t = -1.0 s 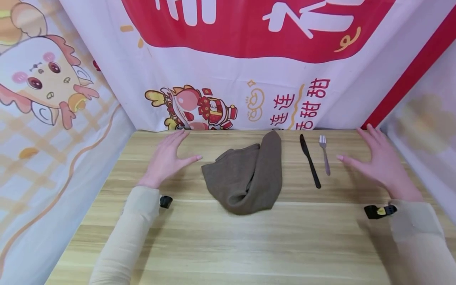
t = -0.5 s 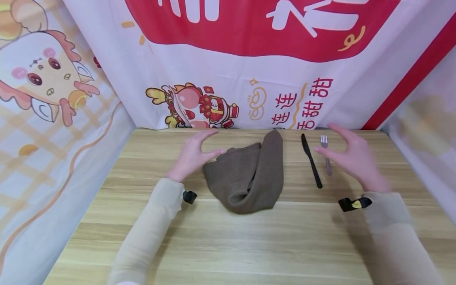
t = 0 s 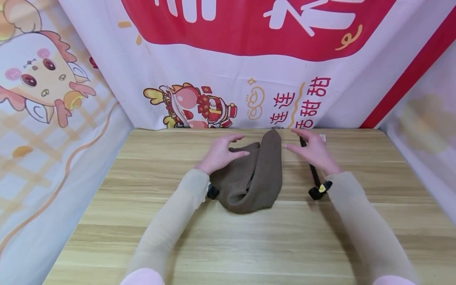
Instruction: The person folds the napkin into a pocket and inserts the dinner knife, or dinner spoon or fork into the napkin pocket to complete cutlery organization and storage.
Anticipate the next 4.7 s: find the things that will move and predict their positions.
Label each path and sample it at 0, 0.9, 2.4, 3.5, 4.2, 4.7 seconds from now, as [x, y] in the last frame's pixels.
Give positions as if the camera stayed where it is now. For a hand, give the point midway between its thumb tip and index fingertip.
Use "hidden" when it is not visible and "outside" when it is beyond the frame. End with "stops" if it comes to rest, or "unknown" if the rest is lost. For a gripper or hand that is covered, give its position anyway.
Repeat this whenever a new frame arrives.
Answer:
brown cloth napkin: [248, 176] [250, 179] [243, 161] [240, 170] [239, 178] [238, 179]
left hand: [243, 145] [236, 159] [163, 143] [173, 139] [166, 164] [159, 201]
right hand: [284, 136] [276, 138] [333, 133] [299, 129] [301, 161] [312, 201]

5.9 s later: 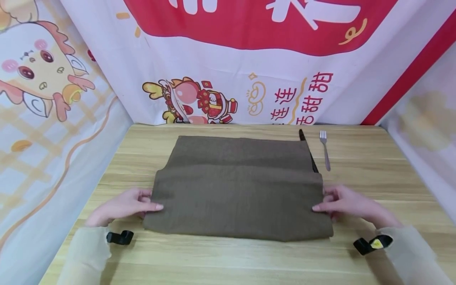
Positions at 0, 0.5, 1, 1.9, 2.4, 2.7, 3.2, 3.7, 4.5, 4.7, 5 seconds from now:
brown cloth napkin: [239, 190] [237, 185] [238, 205] [233, 202] [234, 196] stops
left hand: [157, 203] [155, 180] [163, 182] unknown
right hand: [315, 205] [318, 176] unknown

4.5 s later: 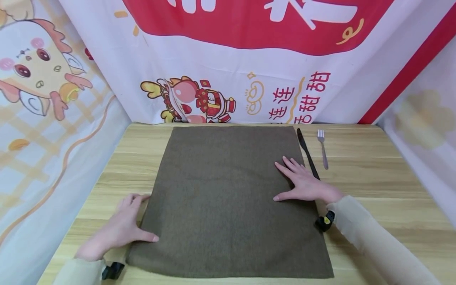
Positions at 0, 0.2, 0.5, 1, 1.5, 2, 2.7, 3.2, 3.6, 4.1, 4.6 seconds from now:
left hand: [153, 218] [144, 230] [145, 230] [138, 230] [168, 176] [177, 143] [171, 132] [175, 133] [176, 132] [174, 129] [173, 130]

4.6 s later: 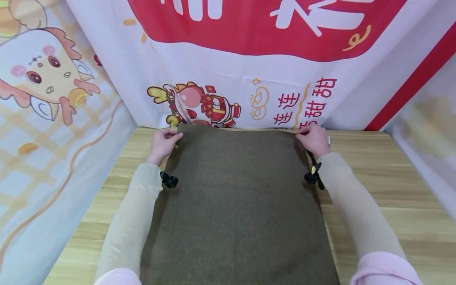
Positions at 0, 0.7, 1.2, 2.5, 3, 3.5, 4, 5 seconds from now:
brown cloth napkin: [237, 199] [237, 199] [237, 195] [237, 166] [236, 169] [235, 175] [235, 179] [234, 186]
left hand: [178, 134] [176, 135] [173, 129] [160, 103] [160, 113] [159, 134] [162, 153] [147, 172]
right hand: [294, 135] [297, 129] [307, 121] [320, 91] [319, 103] [316, 128] [311, 152] [319, 179]

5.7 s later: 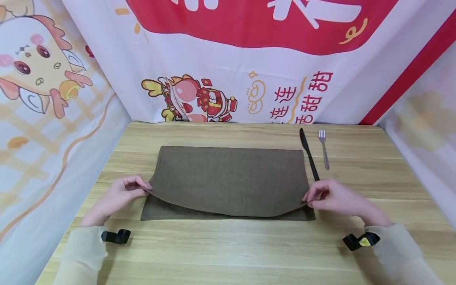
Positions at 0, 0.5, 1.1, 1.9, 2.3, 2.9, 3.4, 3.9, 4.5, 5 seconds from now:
brown cloth napkin: [229, 182] [227, 183] [228, 183] [229, 180] [233, 174] [232, 173] [232, 175] [231, 175] [231, 174] [223, 179]
left hand: [146, 190] [140, 195] [149, 158] [158, 143] [163, 148] [155, 173] [153, 182] [151, 191] [153, 192] [142, 196]
right hand: [305, 203] [301, 215] [299, 164] [297, 148] [298, 148] [298, 174] [299, 172] [299, 172] [299, 167] [292, 177]

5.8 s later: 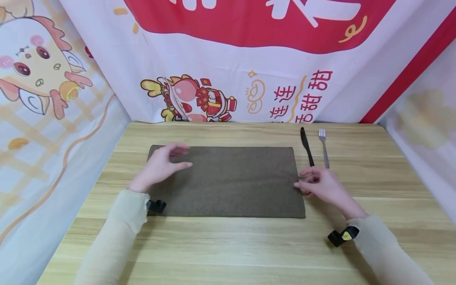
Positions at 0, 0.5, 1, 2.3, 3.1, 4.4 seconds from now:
left hand: [186, 156] [218, 149] [242, 146] [286, 142] [282, 150] [282, 135]
right hand: [294, 179] [296, 179] [297, 182] [295, 197] [295, 205] [297, 198]

